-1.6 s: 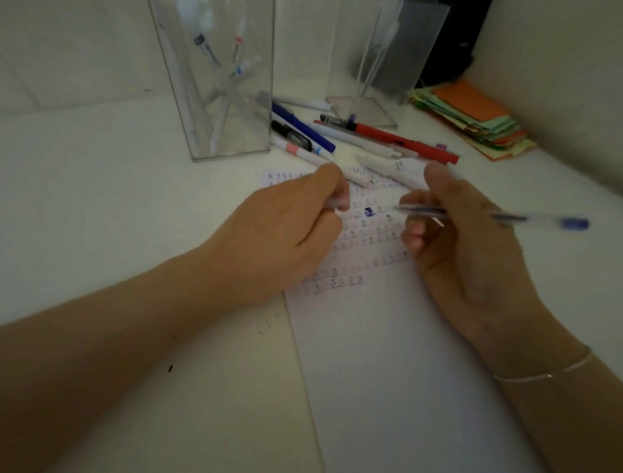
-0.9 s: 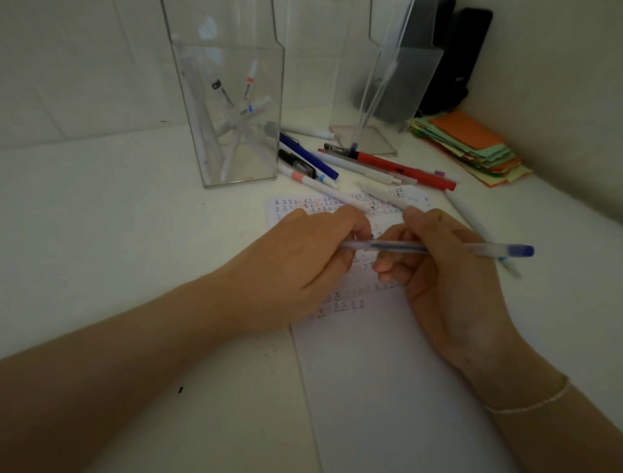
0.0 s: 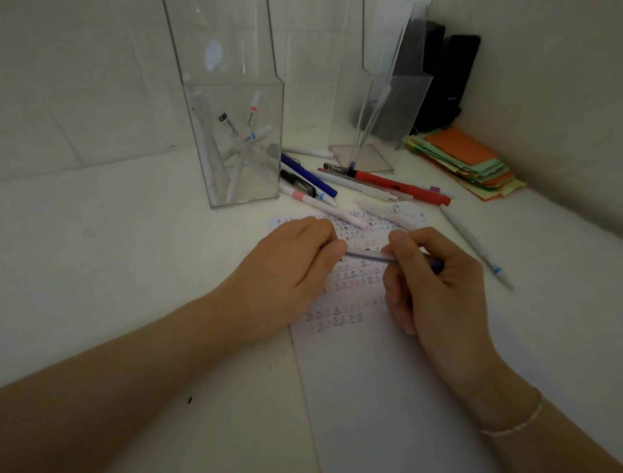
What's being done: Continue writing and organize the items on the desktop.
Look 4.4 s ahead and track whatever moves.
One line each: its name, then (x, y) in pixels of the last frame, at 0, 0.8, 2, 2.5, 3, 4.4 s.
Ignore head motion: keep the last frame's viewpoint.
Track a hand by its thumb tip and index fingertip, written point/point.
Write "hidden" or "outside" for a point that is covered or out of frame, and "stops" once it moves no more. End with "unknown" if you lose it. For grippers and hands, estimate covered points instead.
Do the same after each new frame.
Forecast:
clear pen with blue end: (385, 257) hidden (373, 119) stops
white pen with pink band: (321, 206) (321, 206) (317, 199) (338, 165) (353, 188) (412, 161)
left hand: (341, 239)/(331, 263) (326, 208)/(311, 152) (325, 236)/(321, 203) (320, 209)/(291, 160) (321, 207)/(333, 209) (320, 196)/(315, 208)
right hand: (397, 229)/(387, 260) (370, 184)/(362, 151) (324, 213)/(326, 200) (363, 170)/(368, 168) (361, 173)/(361, 171) (349, 161)/(339, 184)

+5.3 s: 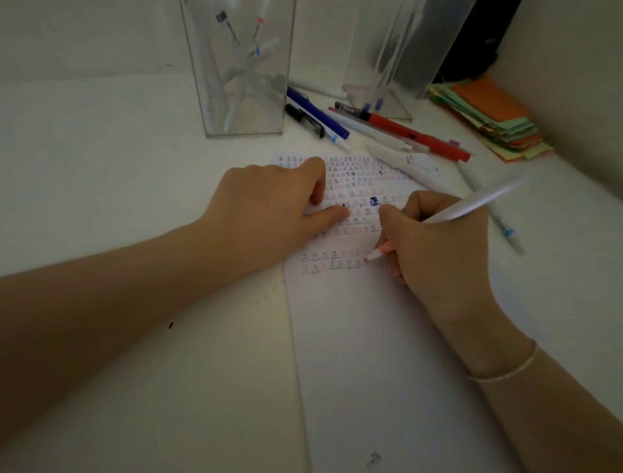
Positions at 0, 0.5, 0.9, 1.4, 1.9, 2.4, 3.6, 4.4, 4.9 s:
white pen with pink band: (446, 215) (447, 214) (443, 214) (454, 204) (428, 211) (384, 228) outside hidden hidden
left hand: (351, 203)/(315, 193) (351, 207)/(313, 195) (352, 205)/(315, 189) (343, 189)/(371, 181) (351, 202)/(376, 172) (347, 221)/(335, 235) outside (568, 273)/(618, 289) (346, 204)/(352, 201)
right hand: (382, 209)/(392, 237) (383, 207)/(395, 235) (384, 208)/(395, 238) (433, 171)/(417, 177) (415, 179)/(404, 195) (388, 195)/(352, 224) outside outside (424, 174)/(419, 158)

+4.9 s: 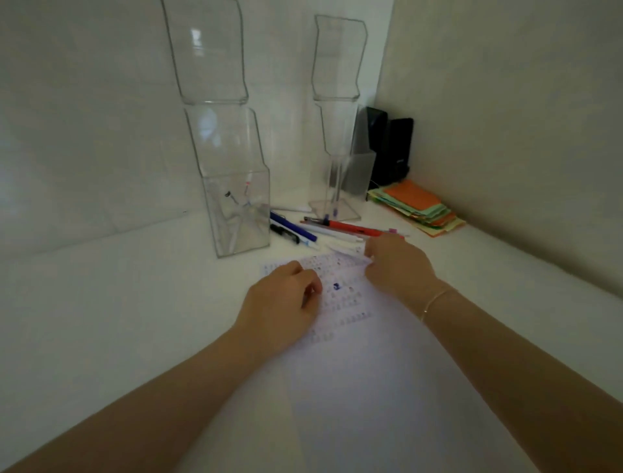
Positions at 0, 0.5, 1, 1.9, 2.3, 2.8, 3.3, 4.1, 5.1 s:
white click pen with red label: (352, 255) (345, 244) (356, 244) (376, 246) (402, 274) (394, 275) (395, 274) (408, 274) (368, 190)
left hand: (318, 288)/(322, 285) (306, 253)/(308, 239) (309, 257)/(312, 245) (301, 271)/(307, 271) (303, 277)/(312, 262) (308, 284)/(317, 254) (307, 285)/(316, 253) (335, 284)/(338, 281) (310, 260)/(307, 243)
right hand: (369, 258)/(365, 246) (338, 228)/(335, 238) (285, 246)/(298, 235) (344, 244)/(345, 233) (328, 279)/(337, 294) (334, 291)/(342, 311) (336, 293)/(344, 311) (344, 271)/(357, 285) (356, 177)/(397, 139)

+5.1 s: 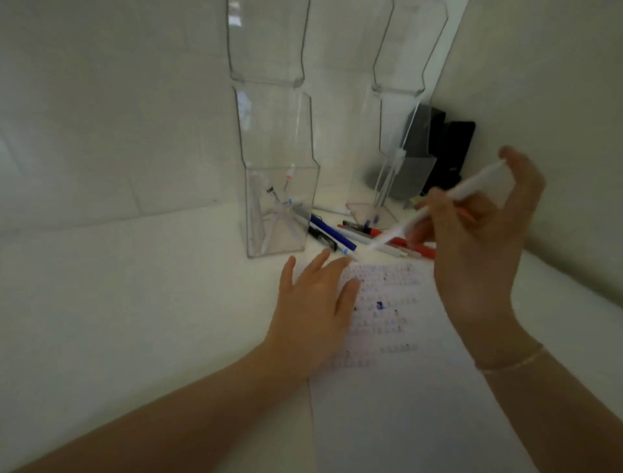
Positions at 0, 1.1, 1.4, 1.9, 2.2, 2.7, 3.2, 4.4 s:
white click pen with red label: (440, 203) (268, 197) stops
clear pen with black grip: (319, 236) (319, 236) (311, 230) (379, 206) (385, 221) (406, 234) (423, 256) (451, 316)
clear pen cap with black clip: (329, 243) (329, 243) (335, 243) (346, 243) (356, 274) (359, 265) hidden (364, 291)
left hand: (356, 275)/(351, 253) (355, 300)/(337, 258) (355, 301)/(338, 255) (358, 285)/(341, 246) (369, 268)/(368, 266) (371, 264)/(369, 295) (379, 278)/(371, 310) (373, 291)/(353, 299)
right hand: (436, 187)/(496, 146) (332, 184)/(335, 181) (318, 233)/(321, 231) (340, 229)/(341, 232) (335, 221)/(352, 249) (356, 228)/(356, 255) (376, 248)/(361, 273) (391, 312)/(399, 337)

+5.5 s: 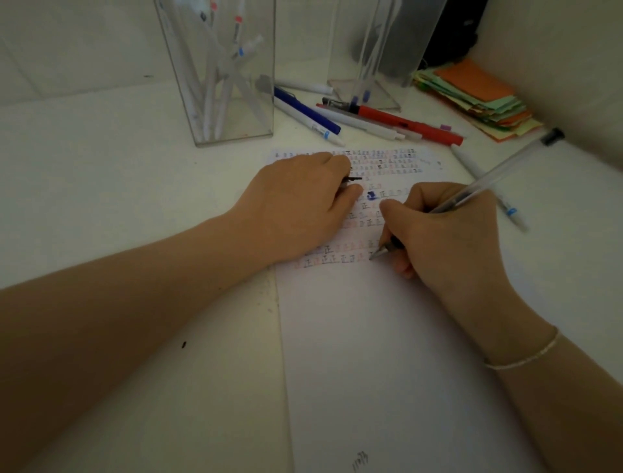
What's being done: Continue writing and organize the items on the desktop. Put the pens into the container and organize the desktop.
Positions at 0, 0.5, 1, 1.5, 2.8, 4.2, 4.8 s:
clear pen with black grip: (465, 194) (493, 197) (467, 208) (405, 190) outside (371, 53) (371, 53)
clear pen cap with black clip: (350, 179) (355, 170) (360, 184) (339, 177) outside hidden hidden
white click pen with blue label: (304, 119) (304, 119) (304, 119) (304, 119) (304, 119) (305, 120) (363, 31)
left hand: (361, 178)/(336, 188) (354, 167)/(377, 168) (368, 186)/(385, 174) (357, 153)/(354, 193) (319, 151)/(330, 128) (324, 154)/(328, 129) (323, 143)/(315, 111)
right hand: (387, 198)/(396, 230) (464, 147)/(455, 152) (425, 170)/(421, 171) (477, 141)/(445, 171) outside (311, 128)/(315, 118) outside/(365, 4)

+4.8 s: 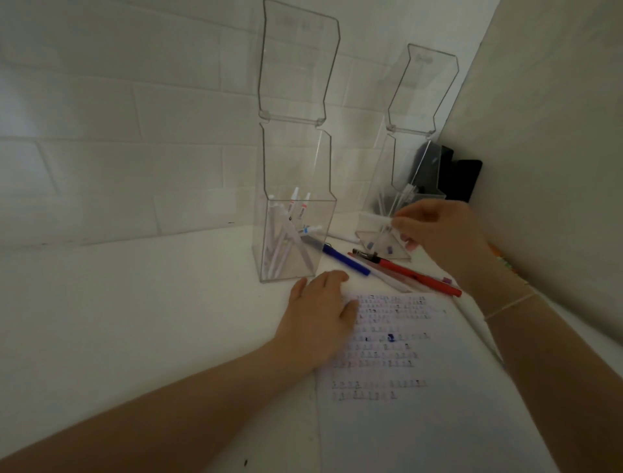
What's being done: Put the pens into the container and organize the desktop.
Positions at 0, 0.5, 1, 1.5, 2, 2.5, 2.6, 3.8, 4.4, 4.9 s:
white click pen with blue label: (387, 230) (429, 265) (449, 294) (475, 351) (471, 340) (472, 341) (470, 340) (438, 320) (307, 148) (294, 231)
left hand: (355, 294)/(350, 268) (350, 289)/(351, 272) (366, 317)/(378, 300) (366, 321)/(375, 303) (367, 324)/(373, 308) (368, 323)/(373, 307) (367, 321)/(373, 307) (399, 339)/(397, 333) (343, 296)/(355, 289) (342, 298)/(351, 293)
right hand: (392, 217)/(389, 218) (458, 208)/(454, 240) (473, 249)/(446, 275) (397, 340)/(409, 362) (404, 347)/(414, 367) (403, 348)/(415, 370) (402, 350)/(413, 371) (455, 302)/(497, 303) (306, 133)/(300, 129) (372, 132)/(350, 134)

